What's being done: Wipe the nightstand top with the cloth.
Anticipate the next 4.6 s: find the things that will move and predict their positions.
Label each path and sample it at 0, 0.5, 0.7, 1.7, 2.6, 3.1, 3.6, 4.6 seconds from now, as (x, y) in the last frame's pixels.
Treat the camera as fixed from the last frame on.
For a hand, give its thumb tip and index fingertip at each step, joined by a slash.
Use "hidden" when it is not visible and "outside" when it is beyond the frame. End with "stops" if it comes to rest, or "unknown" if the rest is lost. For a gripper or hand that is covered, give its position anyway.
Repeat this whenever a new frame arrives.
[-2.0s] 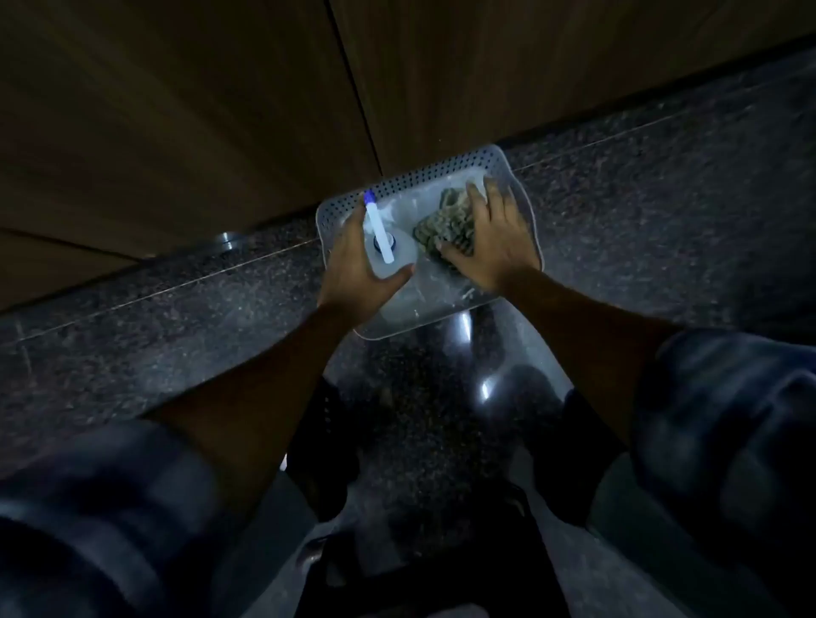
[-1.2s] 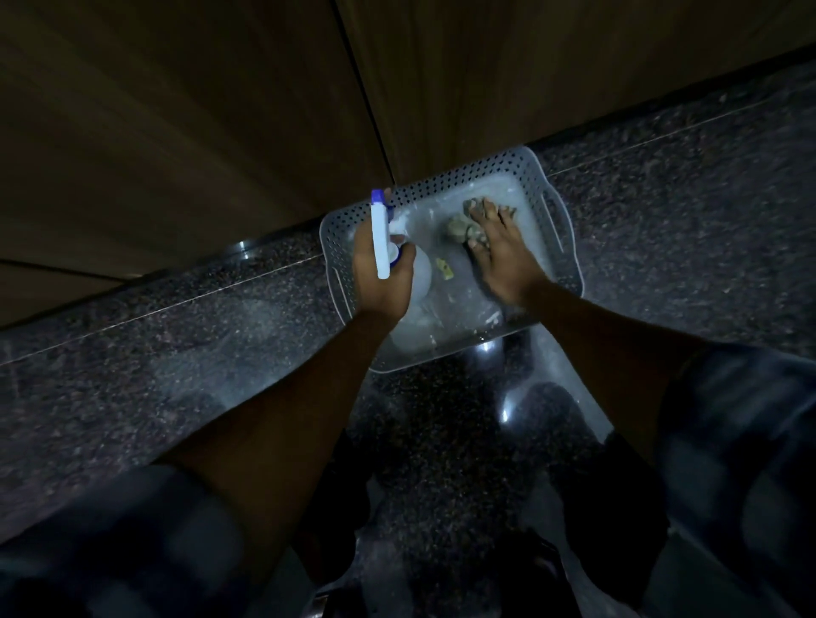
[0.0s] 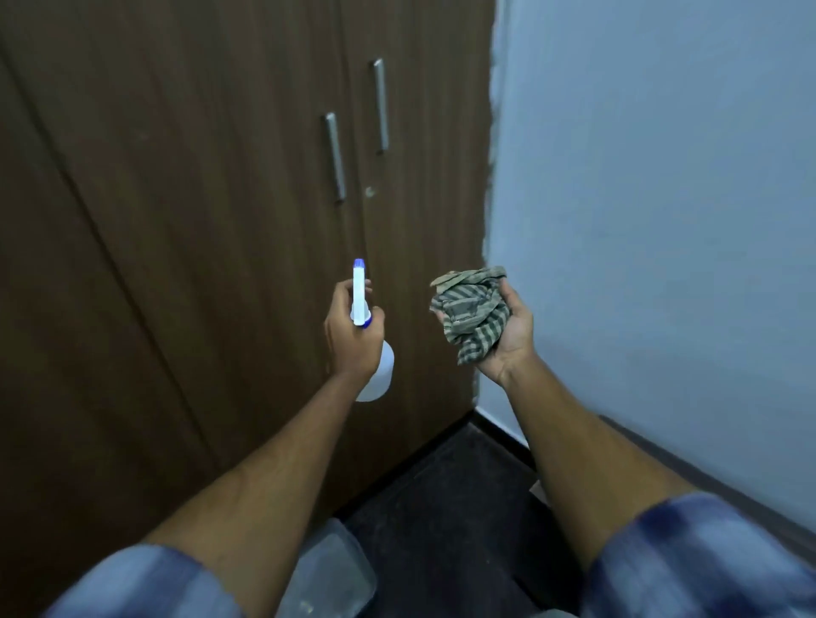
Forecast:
white spray bottle with blue nozzle: (367, 334) (697, 368) (768, 419) (625, 462) (540, 458) (528, 446) (530, 442) (528, 459)
checkered cloth: (471, 312) outside outside outside (705, 496) (641, 457) (635, 444) (694, 511)
left hand: (376, 312)/(370, 286) (709, 347)/(721, 316) (780, 389)/(801, 355) (645, 442)/(661, 427) (577, 448)/(573, 452) (564, 440)/(558, 439) (565, 440)/(560, 439) (564, 457)/(561, 460)
right hand: (501, 283)/(465, 286) outside outside outside (714, 487)/(696, 477) (621, 451)/(638, 444) (618, 442)/(632, 434) (669, 506)/(684, 500)

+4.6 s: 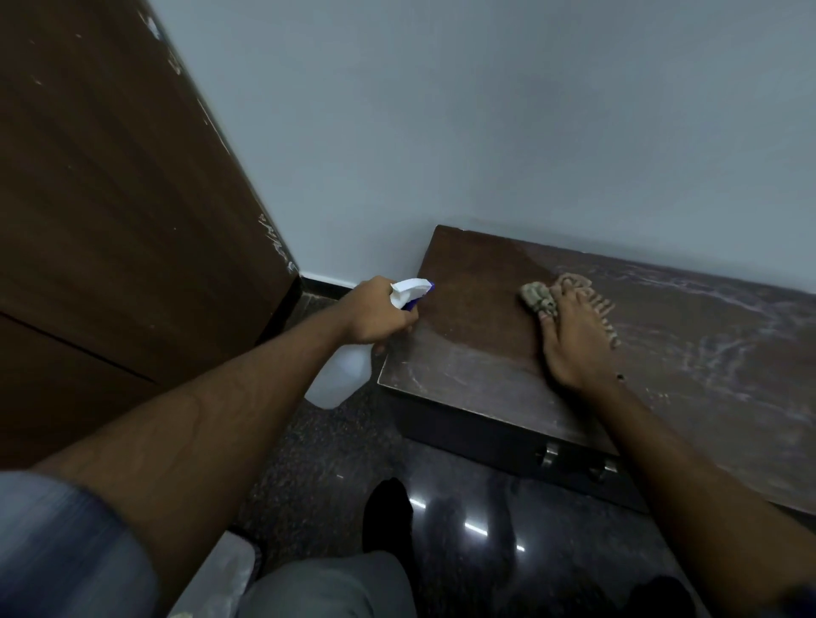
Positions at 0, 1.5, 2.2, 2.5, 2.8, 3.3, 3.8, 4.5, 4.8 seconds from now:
white spray bottle with blue nozzle: (358, 348) (300, 416) (356, 394) (436, 332) (465, 315) (437, 301) (439, 306) (561, 312) (551, 304)
checkered cloth: (569, 306) (415, 363) (515, 362) (615, 370) (632, 347) (622, 284) (552, 258) (753, 328) (674, 318)
left hand: (408, 318)/(404, 324) (356, 387)/(354, 384) (420, 375)/(409, 371) (491, 302)/(489, 302) (517, 285)/(508, 281) (490, 276)/(484, 263) (492, 285)/(486, 281) (612, 291)/(601, 290) (608, 289)/(594, 290)
right hand: (542, 314)/(554, 294) (388, 394)/(385, 356) (508, 385)/(507, 358) (609, 396)/(613, 373) (606, 349)/(619, 319) (603, 292)/(609, 273) (531, 271)/(532, 256) (722, 328)/(733, 306) (661, 332)/(653, 306)

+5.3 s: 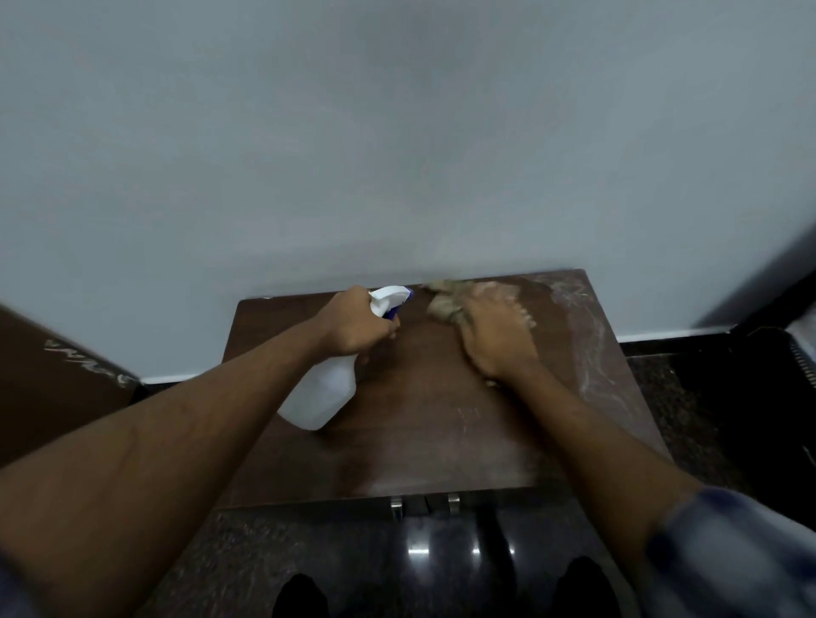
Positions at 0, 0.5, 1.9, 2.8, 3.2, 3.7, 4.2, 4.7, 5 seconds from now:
white spray bottle with blue nozzle: (338, 362) (441, 336) (464, 406) (408, 503) (383, 583) (338, 593) outside outside outside
checkered cloth: (474, 306) (590, 378) (590, 401) (544, 429) (541, 410) (431, 446) (494, 413) (391, 411) (398, 416)
left hand: (390, 330)/(390, 331) (491, 312)/(490, 312) (527, 387)/(516, 370) (462, 460)/(460, 464) (439, 529)/(430, 531) (400, 528)/(399, 519) (350, 550)/(352, 539) (286, 544)/(287, 538) (255, 544)/(256, 532)
right hand: (461, 318)/(459, 296) (561, 396)/(574, 366) (570, 427)/(565, 388) (536, 453)/(523, 411) (517, 434)/(514, 395) (419, 500)/(415, 470) (476, 436)/(477, 411) (374, 441)/(372, 402) (384, 440)/(379, 416)

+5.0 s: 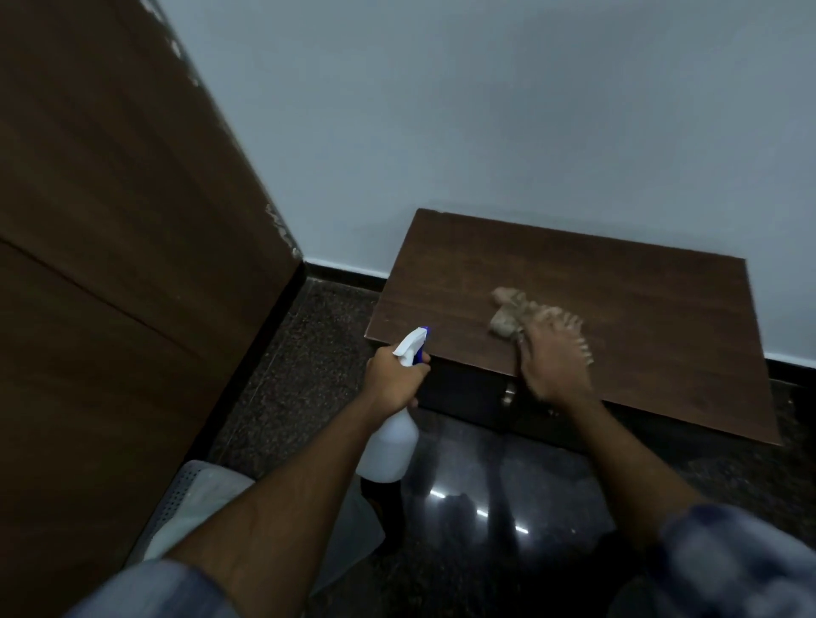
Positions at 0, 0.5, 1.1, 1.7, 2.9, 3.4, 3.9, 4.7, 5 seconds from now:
white spray bottle with blue nozzle: (395, 413) (358, 408) (336, 389) (347, 293) (498, 295) (548, 319) (547, 387) (498, 486) (496, 501)
checkered cloth: (538, 325) (466, 312) (420, 276) (427, 281) (618, 289) (719, 270) (729, 335) (619, 428) (556, 461)
left hand: (424, 368)/(423, 362) (378, 362)/(381, 359) (361, 344)/(359, 341) (377, 264)/(378, 266) (540, 265)/(553, 268) (599, 290)/(610, 294) (601, 360)/(613, 361) (544, 442)/(548, 437) (536, 458)/(538, 455)
right hand: (523, 338)/(520, 322) (453, 323)/(450, 302) (402, 290)/(402, 267) (420, 295)/(416, 272) (609, 305)/(612, 282) (711, 281)/(715, 270) (727, 366)/(734, 349) (645, 416)/(629, 397) (578, 464)/(562, 449)

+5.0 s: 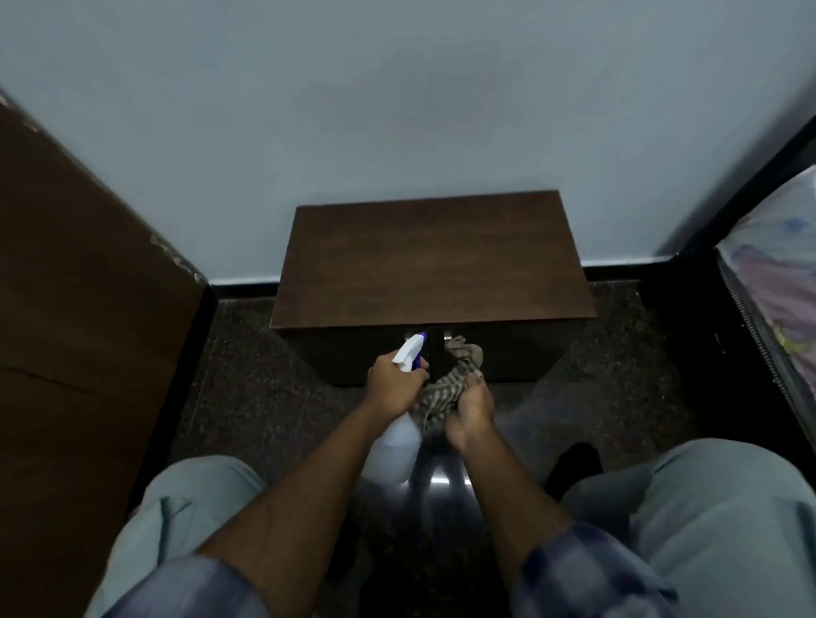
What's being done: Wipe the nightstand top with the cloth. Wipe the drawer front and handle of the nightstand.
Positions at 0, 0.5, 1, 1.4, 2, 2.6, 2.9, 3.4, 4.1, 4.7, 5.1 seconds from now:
white spray bottle with blue nozzle: (399, 418) (394, 415) (383, 411) (392, 405) (388, 412) (405, 405) (423, 400) (451, 392) (465, 392) (461, 398) (472, 395)
checkered cloth: (451, 380) (455, 361) (450, 333) (462, 368) (448, 346) (483, 335) (521, 335) (542, 340) (575, 339) (525, 355) (579, 355)
left hand: (422, 375)/(424, 373) (417, 377)/(419, 377) (404, 376)/(405, 373) (417, 373)/(421, 371) (403, 380)/(410, 373) (420, 378)/(429, 367) (446, 372)/(452, 369) (472, 371)/(487, 357) (495, 369)/(499, 368) (483, 380)/(487, 378) (501, 373)/(502, 372)
right hand: (466, 376)/(454, 369) (481, 346)/(455, 345) (466, 331)/(451, 335) (472, 358)/(454, 349) (445, 339)/(450, 346) (486, 331)/(474, 324) (544, 330)/(527, 318) (557, 323)/(547, 322) (595, 323)/(582, 320) (547, 347)/(523, 337) (590, 356)/(600, 352)

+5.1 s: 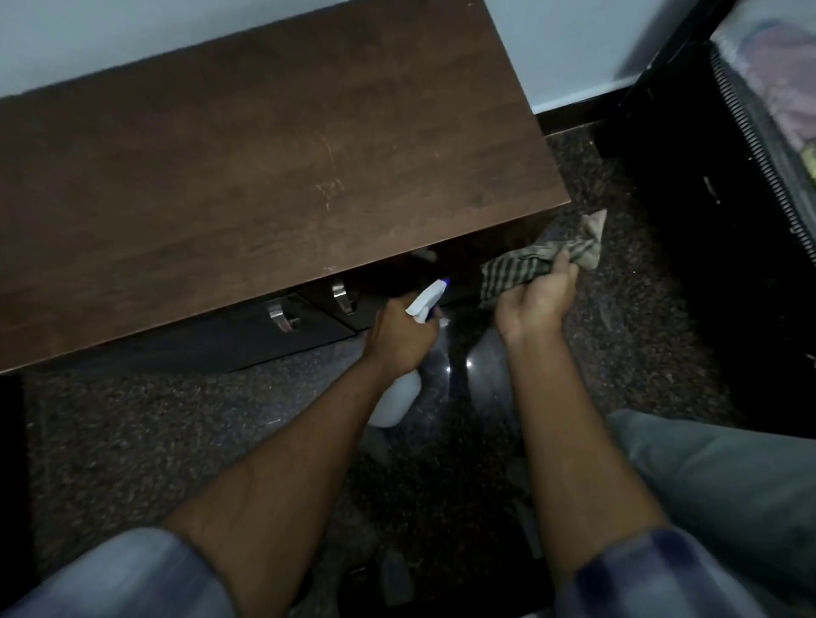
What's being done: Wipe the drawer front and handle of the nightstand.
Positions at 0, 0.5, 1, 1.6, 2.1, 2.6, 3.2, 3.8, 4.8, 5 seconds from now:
white spray bottle with blue nozzle: (403, 364) (382, 376) (390, 374) (384, 374) (367, 381) (351, 387) (331, 424) (322, 424) (291, 435) (259, 447)
checkered cloth: (541, 261) (472, 283) (494, 281) (458, 292) (453, 291) (412, 308) (366, 318) (374, 320) (323, 311) (324, 360)
left hand: (437, 321)/(438, 317) (403, 341)/(411, 328) (409, 345)/(412, 338) (401, 347)/(408, 328) (383, 350)/(391, 334) (368, 349)/(366, 313) (342, 390)/(345, 376) (329, 395)/(332, 386) (296, 400)/(288, 374) (270, 405)/(257, 384)
right hand: (558, 261)/(569, 250) (525, 250)/(482, 238) (521, 255)/(488, 261) (513, 259)/(464, 252) (496, 275)/(464, 260) (456, 273)/(418, 267) (415, 285)/(377, 287) (401, 294)/(390, 305) (351, 317)/(332, 306) (353, 345)/(316, 335)

